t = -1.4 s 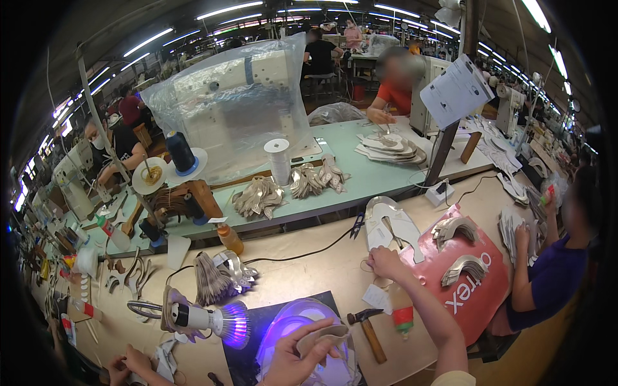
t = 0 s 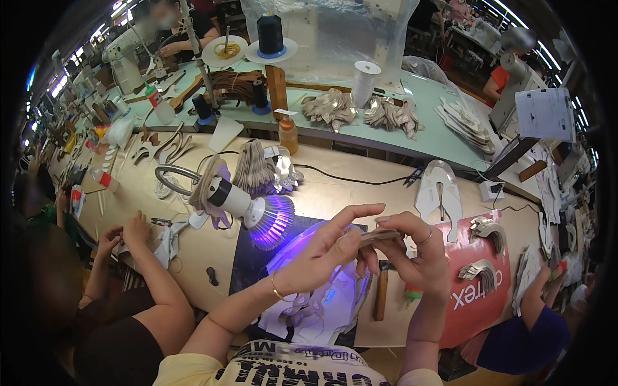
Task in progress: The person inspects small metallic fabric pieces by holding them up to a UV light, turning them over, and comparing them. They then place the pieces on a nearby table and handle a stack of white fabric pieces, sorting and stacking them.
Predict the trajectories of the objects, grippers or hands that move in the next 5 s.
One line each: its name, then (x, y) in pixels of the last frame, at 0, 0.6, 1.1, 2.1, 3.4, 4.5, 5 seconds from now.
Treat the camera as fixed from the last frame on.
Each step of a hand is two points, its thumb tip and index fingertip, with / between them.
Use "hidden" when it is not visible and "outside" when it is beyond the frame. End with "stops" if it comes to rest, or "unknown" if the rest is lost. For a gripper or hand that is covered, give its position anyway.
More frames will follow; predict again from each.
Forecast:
small bundle of metallic beige fabric pieces: (377, 237) (358, 245) (352, 250) (344, 267) (340, 261) (338, 284) (329, 333)
thin yellow rubber band: hidden (325, 225) (327, 231) hidden hidden (425, 291) (363, 306)
left hand: (367, 241)/(380, 205) (352, 233)/(370, 207) (357, 242)/(367, 211) (347, 276)/(348, 257) (342, 271)/(342, 267) (338, 286)/(329, 279) (320, 344)/(345, 335)
right hand: (380, 244)/(377, 227) (373, 253)/(373, 237) (379, 254)/(379, 246) (355, 280)/(358, 268) (365, 276)/(363, 260) (356, 308)/(353, 292) (349, 345)/(347, 333)

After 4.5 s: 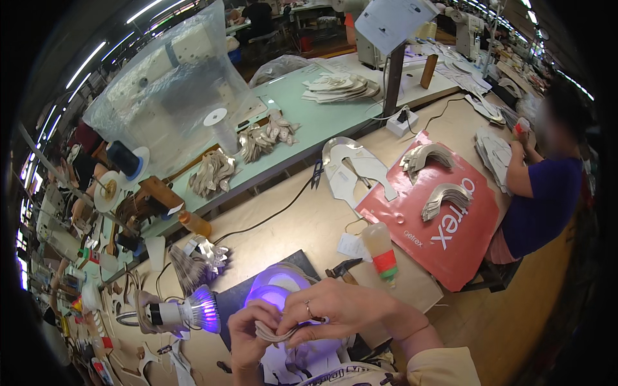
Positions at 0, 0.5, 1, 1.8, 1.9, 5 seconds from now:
small bundle of metallic beige fabric pieces: (275, 332) (308, 368) (314, 366) (278, 273) (278, 273) (317, 306)
thin yellow rubber band: (314, 317) (305, 342) hidden hidden hidden hidden
left hand: (283, 330)/(276, 326) (317, 377)/(339, 355) (320, 374)/(337, 357) (250, 254)/(276, 246) (249, 255)/(276, 247) (309, 329)/(317, 313)
right hand: (296, 346)/(283, 335) (318, 375)/(305, 368) (320, 373)/(297, 360) (307, 284)/(295, 262) (307, 283)/(295, 263) unknown

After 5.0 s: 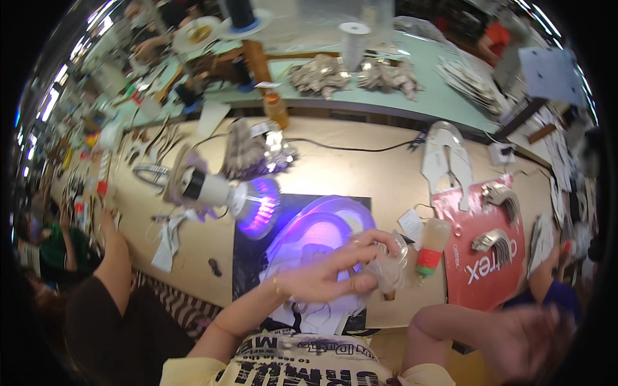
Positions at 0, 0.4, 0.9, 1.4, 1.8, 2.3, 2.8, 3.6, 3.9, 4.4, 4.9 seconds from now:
small bundle of metallic beige fabric pieces: (389, 268) (361, 271) (360, 270) (374, 285) (383, 330) (356, 299) (369, 294) (349, 259) (351, 255) (345, 256) (343, 251)
white U-shaped shoe upper: (446, 157) (446, 157) (446, 157) (446, 157) (446, 157) (446, 157) (446, 157) (446, 141) (455, 79) (430, 104) (427, 103)
thin yellow rubber band: hidden hidden (373, 277) (395, 265) (387, 280) (417, 244) (391, 260) hidden hidden hidden hidden
left hand: (369, 288)/(380, 275) (357, 277)/(360, 266) (351, 277)/(358, 259) (354, 290)/(364, 277) (355, 309)/(376, 301) (366, 289)/(362, 268) (357, 302)/(371, 288) (343, 270)/(351, 259) (347, 265)/(354, 252) (349, 260)/(344, 244) (343, 265)/(339, 240)

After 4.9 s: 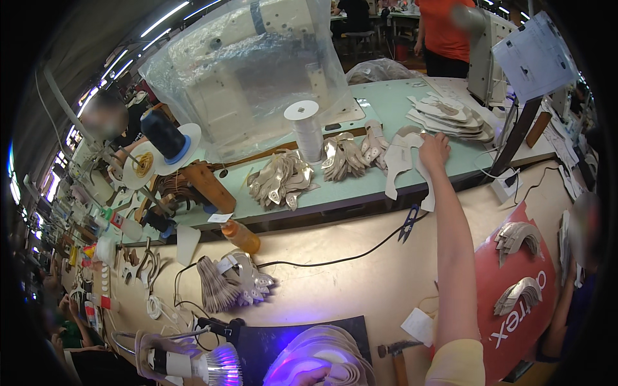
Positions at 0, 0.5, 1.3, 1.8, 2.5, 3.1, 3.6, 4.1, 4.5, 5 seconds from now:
small bundle of metallic beige fabric pieces: (340, 374) (339, 374) (345, 373) outside outside outside outside outside outside outside
white U-shaped shoe upper: (410, 160) (410, 159) (410, 159) (416, 45) stops
left hand: outside/(335, 362) outside/(337, 365) (344, 385)/(344, 364) outside/(360, 382) outside outside outside outside outside outside
right hand: (426, 142)/(423, 135) (417, 139)/(412, 136) (408, 143)/(404, 140) (419, 283)/(411, 266) outside outside outside outside outside outside/(392, 369)

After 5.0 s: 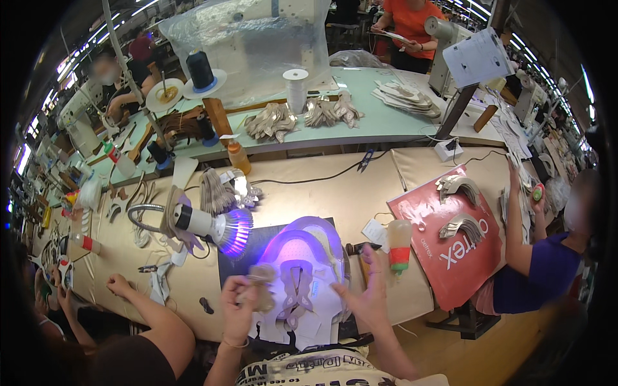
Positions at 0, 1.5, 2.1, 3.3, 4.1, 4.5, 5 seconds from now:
small bundle of metallic beige fabric pieces: (260, 288) (224, 272) stops
stack of white shoe uppers with metallic trim: (299, 279) (291, 285) (335, 245) (379, 103) (377, 120) stops
left hand: (255, 289)/(250, 286) (275, 285)/(251, 267) (314, 267)/(293, 227) (306, 291)/(296, 274) (304, 291)/(293, 273) (302, 288)/(293, 272) (311, 284)/(300, 267)
right hand: (332, 289)/(360, 251) (310, 293)/(333, 271) (352, 278)/(362, 245) (405, 98)/(397, 97) (393, 116)/(409, 121) (441, 240)/(441, 231) (423, 281)/(422, 287)

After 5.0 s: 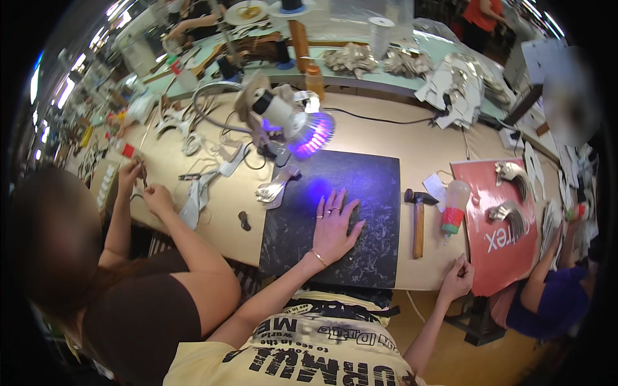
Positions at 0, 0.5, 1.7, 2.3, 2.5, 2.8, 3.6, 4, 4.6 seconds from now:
right hand: (463, 256)/(460, 263) (462, 257)/(459, 263) (484, 271)/(491, 275) (527, 269)/(541, 270) (516, 265)/(525, 268) (495, 257)/(503, 261) (497, 258)/(505, 262) unknown

